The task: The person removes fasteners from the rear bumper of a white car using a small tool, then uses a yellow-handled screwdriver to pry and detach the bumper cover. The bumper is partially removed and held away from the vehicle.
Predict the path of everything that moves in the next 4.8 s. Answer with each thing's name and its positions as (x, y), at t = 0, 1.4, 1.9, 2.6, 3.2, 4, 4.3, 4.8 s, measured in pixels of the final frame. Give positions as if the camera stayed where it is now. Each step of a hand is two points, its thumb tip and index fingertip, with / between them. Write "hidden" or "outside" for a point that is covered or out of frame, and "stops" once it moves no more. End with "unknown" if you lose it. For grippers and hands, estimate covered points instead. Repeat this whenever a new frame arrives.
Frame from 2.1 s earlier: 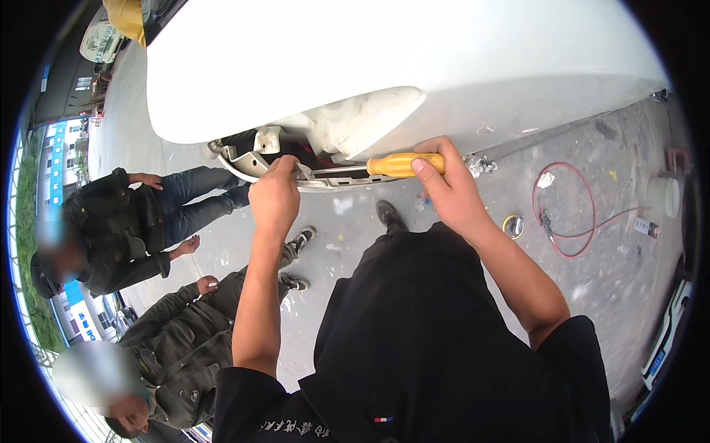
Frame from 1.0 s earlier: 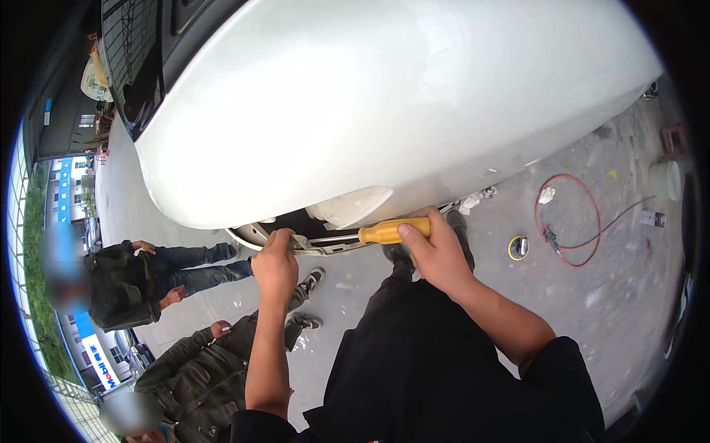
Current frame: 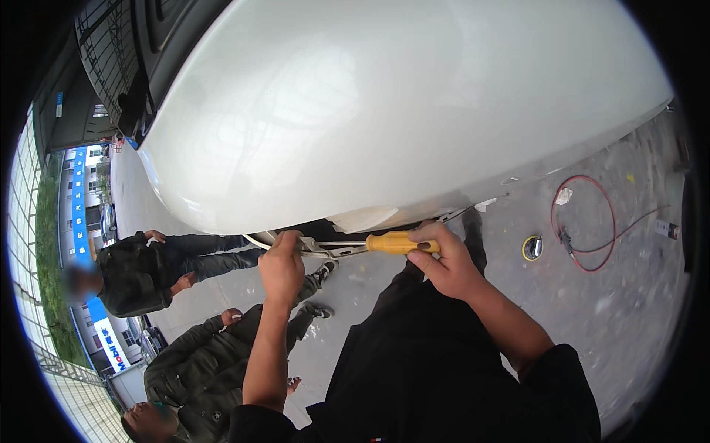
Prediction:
left hand: (291, 247)/(298, 235) (293, 247)/(299, 235) (294, 236)/(297, 233) (304, 244)/(310, 235) stops
right hand: (411, 253)/(415, 235) (413, 255)/(415, 236) (415, 244)/(419, 238) (415, 248)/(413, 226) (414, 249)/(409, 223) (424, 230)/(419, 238) (415, 251)/(414, 234) (416, 254)/(413, 234)

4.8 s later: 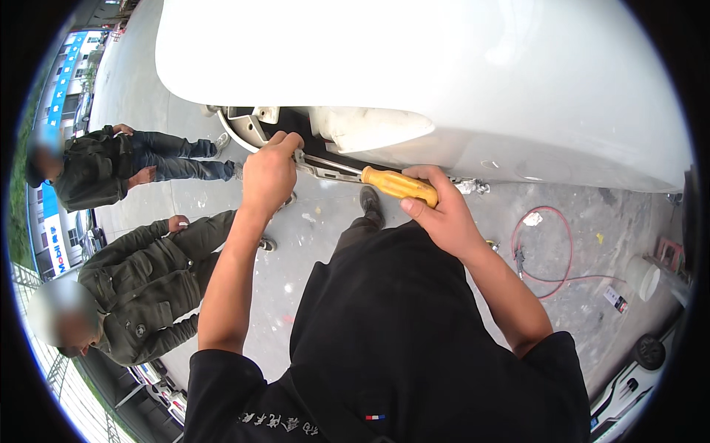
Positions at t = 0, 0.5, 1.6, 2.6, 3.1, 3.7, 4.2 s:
right hand: (406, 198)/(407, 178) (411, 191)/(410, 181) (411, 190)/(416, 176) (413, 193)/(418, 180) (419, 188)/(422, 178) (418, 191)/(424, 180) (415, 196)/(422, 181)

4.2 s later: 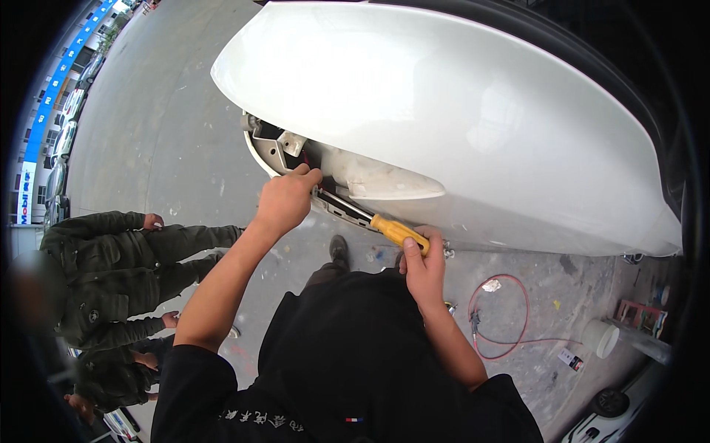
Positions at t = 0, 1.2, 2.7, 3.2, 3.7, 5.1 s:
yellow-handled screwdriver: (379, 224) (286, 241) (302, 214) (259, 188) (195, 136) (338, 46)
left hand: (302, 187)/(313, 182) (291, 220)/(306, 223) (312, 201)/(322, 179) (251, 195)/(268, 174) (199, 120)/(203, 130) (339, 29)/(349, 48)
right hand: (404, 246)/(412, 234) (325, 246)/(331, 236) (353, 199)/(359, 198) (272, 202)/(280, 201) (290, 80)/(290, 83) (321, 50)/(331, 56)

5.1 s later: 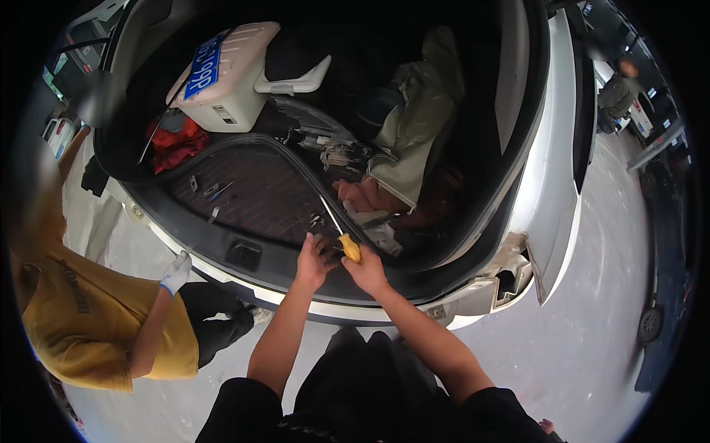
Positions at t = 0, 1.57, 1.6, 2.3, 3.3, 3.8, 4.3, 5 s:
yellow-handled screwdriver: (344, 238) (512, 241) (511, 240) (508, 259) (513, 259) (515, 255) (509, 263) (501, 278)
left hand: (308, 233)/(325, 234) (483, 314)/(486, 294) (483, 315)/(485, 294) (488, 331)/(487, 310) (495, 308)/(496, 295) (494, 314)/(495, 303) (494, 311)/(495, 304) (493, 317)/(493, 308)
right hand: (345, 259)/(352, 251) (531, 213)/(524, 220) (529, 212)/(523, 219) (521, 226)/(515, 229) (523, 233)/(513, 241) (523, 224)/(523, 229) (517, 225)/(519, 230) (507, 238)/(520, 228)

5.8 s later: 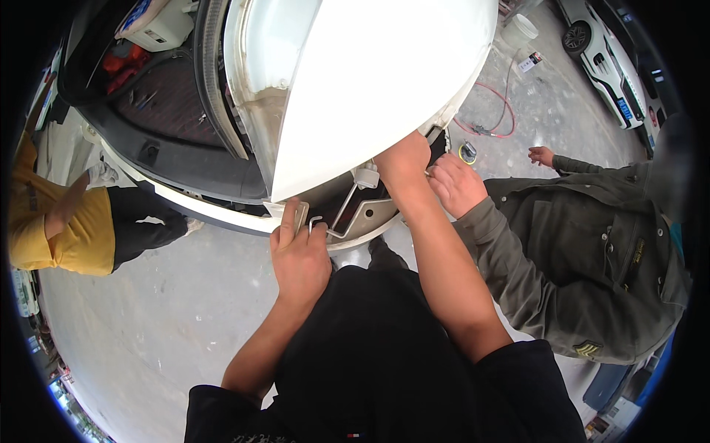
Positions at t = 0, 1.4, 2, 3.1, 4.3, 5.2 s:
yellow-handled screwdriver: (354, 189) (357, 182) (356, 177) (364, 178) (359, 177) (355, 176)
right hand: (371, 130)/(384, 136) (370, 128)/(382, 128) (371, 125)/(380, 131) (375, 127)/(391, 113) (375, 129)/(396, 114) (376, 125)/(397, 115)

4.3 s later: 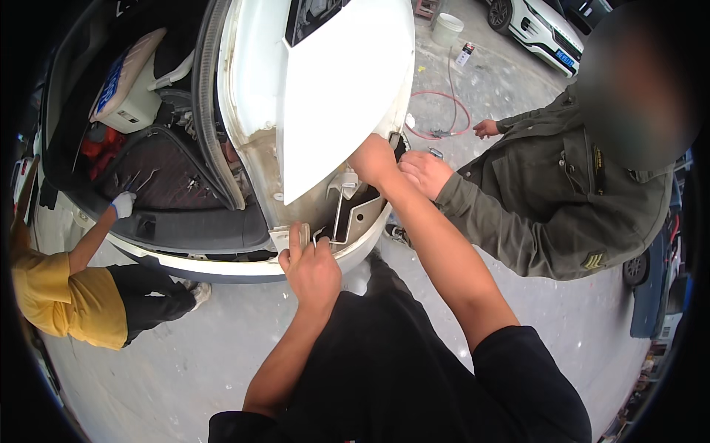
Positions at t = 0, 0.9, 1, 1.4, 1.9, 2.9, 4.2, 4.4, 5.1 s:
yellow-handled screwdriver: (342, 195) (338, 195) (344, 193) (343, 195) (342, 196) (351, 197) (346, 196) (345, 194) (356, 188)

